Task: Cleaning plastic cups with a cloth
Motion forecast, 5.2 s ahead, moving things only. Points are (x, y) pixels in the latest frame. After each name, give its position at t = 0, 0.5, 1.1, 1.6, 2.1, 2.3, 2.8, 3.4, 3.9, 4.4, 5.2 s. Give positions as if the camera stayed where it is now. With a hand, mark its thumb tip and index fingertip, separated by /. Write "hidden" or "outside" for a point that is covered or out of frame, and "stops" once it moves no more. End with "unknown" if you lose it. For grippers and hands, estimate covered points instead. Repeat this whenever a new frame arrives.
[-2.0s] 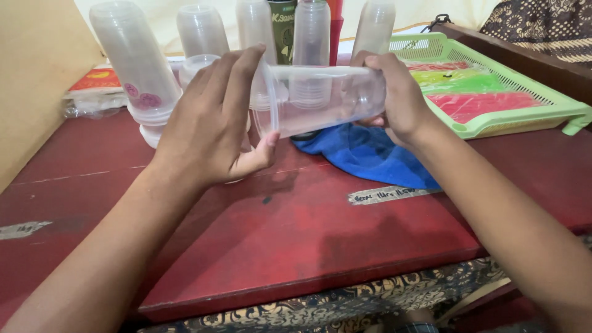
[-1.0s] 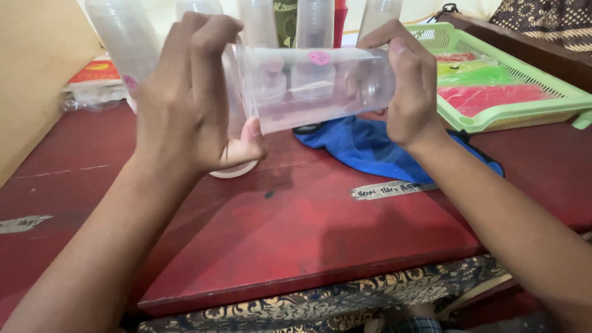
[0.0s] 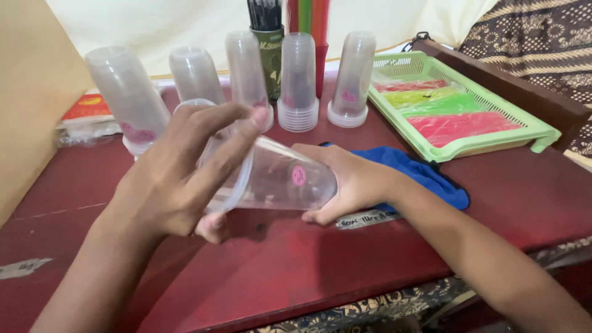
clear plastic cup with pink sticker: (285, 178) (284, 172) (333, 106) (304, 106) (292, 123) (298, 119) (353, 56) (319, 103) (344, 98) (331, 111) (296, 122)
clear plastic cup with pink sticker: (274, 176) (273, 175) (212, 125) (174, 50) (185, 46) (182, 54) (176, 79) (208, 120) (215, 143) (201, 144) (201, 144)
blue cloth with black trim: (412, 173) (412, 173) (412, 173) (412, 173) (412, 173) (412, 173) (412, 173) (412, 173) (412, 173) (412, 173) (376, 186)
left hand: (225, 229)/(256, 117) (231, 231)/(230, 116) (146, 165)/(149, 109) (158, 83)/(128, 106) (135, 101)/(148, 103) (137, 106)/(156, 110) (163, 143)/(179, 133) (239, 141)/(222, 158) (245, 167)/(247, 141) (273, 158)/(274, 133) (307, 168)/(276, 108)
right hand: (304, 221)/(285, 174) (318, 208)/(290, 162) (350, 112)/(350, 73) (322, 126)/(324, 81) (310, 139)/(310, 94) (316, 134)/(316, 89) (352, 96)/(361, 58) (318, 139)/(334, 102) (323, 139)/(346, 80) (321, 152)/(334, 98) (324, 158)/(316, 139)

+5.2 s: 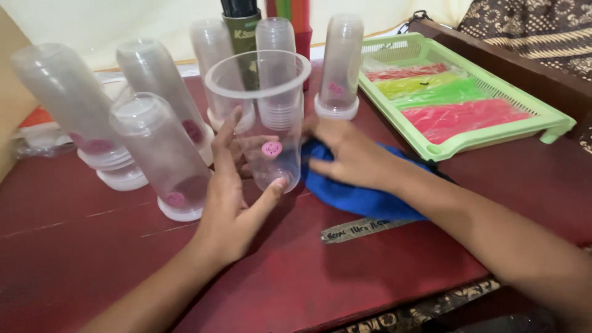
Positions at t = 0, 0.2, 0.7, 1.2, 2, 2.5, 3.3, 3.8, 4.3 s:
clear plastic cup with pink sticker: (265, 125) (270, 134) (269, 131) (273, 136) (276, 139) (270, 135) (274, 144) (263, 133) (278, 143)
blue cloth with black trim: (365, 192) (366, 169) (336, 191) (336, 194) (342, 192) (376, 165) (337, 193) (364, 162) (355, 179)
left hand: (282, 178)/(241, 109) (274, 176)/(247, 114) (280, 181)/(240, 119) (283, 198)/(244, 121) (292, 201)/(249, 119) (283, 198)/(244, 119) (285, 204)/(255, 122) (274, 194)/(235, 116) (286, 208)/(256, 118)
right hand: (308, 161)/(297, 139) (346, 112)/(344, 82) (298, 155)/(292, 130) (301, 160)/(294, 143) (294, 157)/(296, 145) (292, 180)/(279, 172) (296, 154)/(279, 132) (286, 185)/(260, 180) (324, 112)/(314, 100)

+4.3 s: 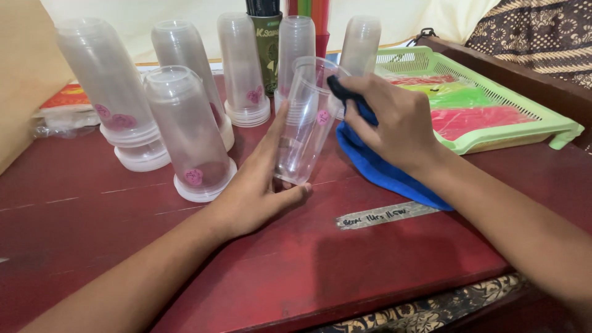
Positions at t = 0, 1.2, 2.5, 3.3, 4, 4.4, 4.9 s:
clear plastic cup with pink sticker: (307, 122) (307, 117) (306, 120) (306, 123) (316, 135) (318, 132) (318, 126)
blue cloth with black trim: (379, 165) (376, 166) (380, 182) (383, 168) (379, 169) (384, 169) (383, 163)
left hand: (310, 189)/(288, 97) (306, 184)/(290, 96) (305, 186)/(281, 95) (297, 189)/(300, 106) (294, 191)/(321, 122) (307, 196)/(303, 111) (329, 192)/(286, 102)
right hand: (350, 99)/(343, 84) (356, 97)/(357, 78) (317, 152)/(307, 140) (358, 96)/(357, 91) (357, 93)/(354, 81) (360, 88)/(358, 80) (366, 77)/(373, 65)

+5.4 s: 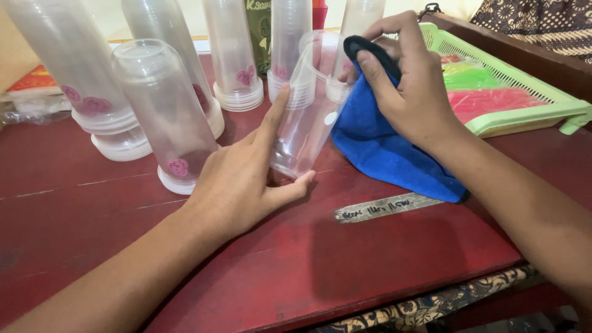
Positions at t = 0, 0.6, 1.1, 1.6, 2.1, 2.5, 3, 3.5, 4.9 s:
clear plastic cup with pink sticker: (309, 109) (307, 109) (291, 103) (302, 107) (302, 109) (297, 107) (304, 104) (297, 108) (306, 123)
left hand: (314, 180)/(286, 85) (283, 167)/(308, 93) (297, 151)/(263, 82) (294, 164)/(278, 85) (289, 161)/(296, 82) (303, 163)/(277, 86) (295, 155)/(305, 83) (284, 162)/(280, 87) (268, 165)/(281, 92)
right hand: (359, 52)/(369, 41) (359, 62)/(367, 73) (349, 74)/(350, 69) (352, 66)/(365, 81) (353, 64)/(354, 78) (346, 69)/(340, 78) (354, 61)/(351, 74) (346, 66)/(338, 78) (347, 62)/(358, 61)

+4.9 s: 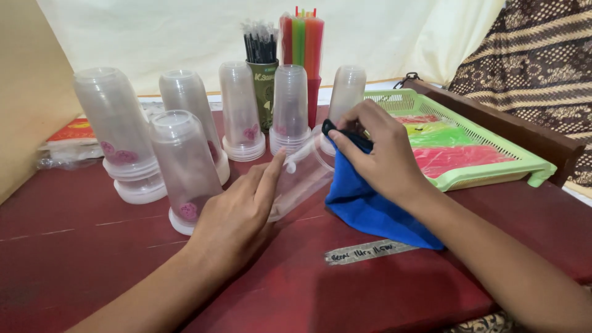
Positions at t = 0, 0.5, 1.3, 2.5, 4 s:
clear plastic cup with pink sticker: (301, 178) (287, 161) (289, 147) (288, 159) (285, 166)
blue cloth with black trim: (368, 205) (372, 190) (325, 203) (349, 181) (319, 217)
left hand: (267, 213)/(280, 153) (281, 210)/(260, 146) (292, 204)/(263, 139) (289, 216)/(261, 151) (287, 214)/(264, 153)
right hand: (333, 132)/(341, 131) (296, 205)/(270, 196) (319, 163)/(292, 143) (290, 206)/(266, 200) (294, 195)/(266, 187)

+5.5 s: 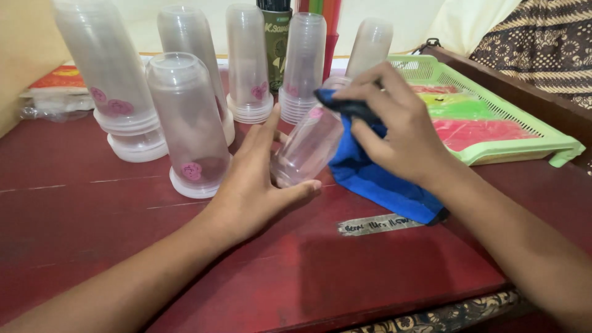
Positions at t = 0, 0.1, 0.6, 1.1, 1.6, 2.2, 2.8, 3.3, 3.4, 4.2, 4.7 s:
clear plastic cup with pink sticker: (313, 137) (308, 133) (308, 123) (307, 127) (305, 123) (301, 115) (305, 132) (318, 143) (317, 143) (311, 130) (316, 125)
blue cloth with black trim: (372, 173) (369, 179) (352, 186) (364, 173) (332, 182) (354, 182) (364, 178) (375, 190) (373, 186) (372, 186) (371, 175)
left hand: (318, 187)/(281, 101) (318, 185)/(291, 120) (306, 182)/(296, 129) (313, 177)/(300, 121) (314, 180)/(291, 134) (311, 162)/(276, 106) (314, 161)/(289, 106) (326, 175)/(320, 101) (325, 175)/(310, 98) (303, 169)/(306, 102) (309, 168)/(299, 97)
right hand: (356, 113)/(338, 92) (342, 133)/(319, 114) (326, 158)/(301, 152) (348, 116)/(331, 96) (310, 173)/(285, 161) (339, 134)/(315, 127) (381, 101)/(365, 89) (379, 96)/(357, 89) (385, 101)/(362, 93) (340, 123)/(338, 118) (374, 100)/(380, 90)

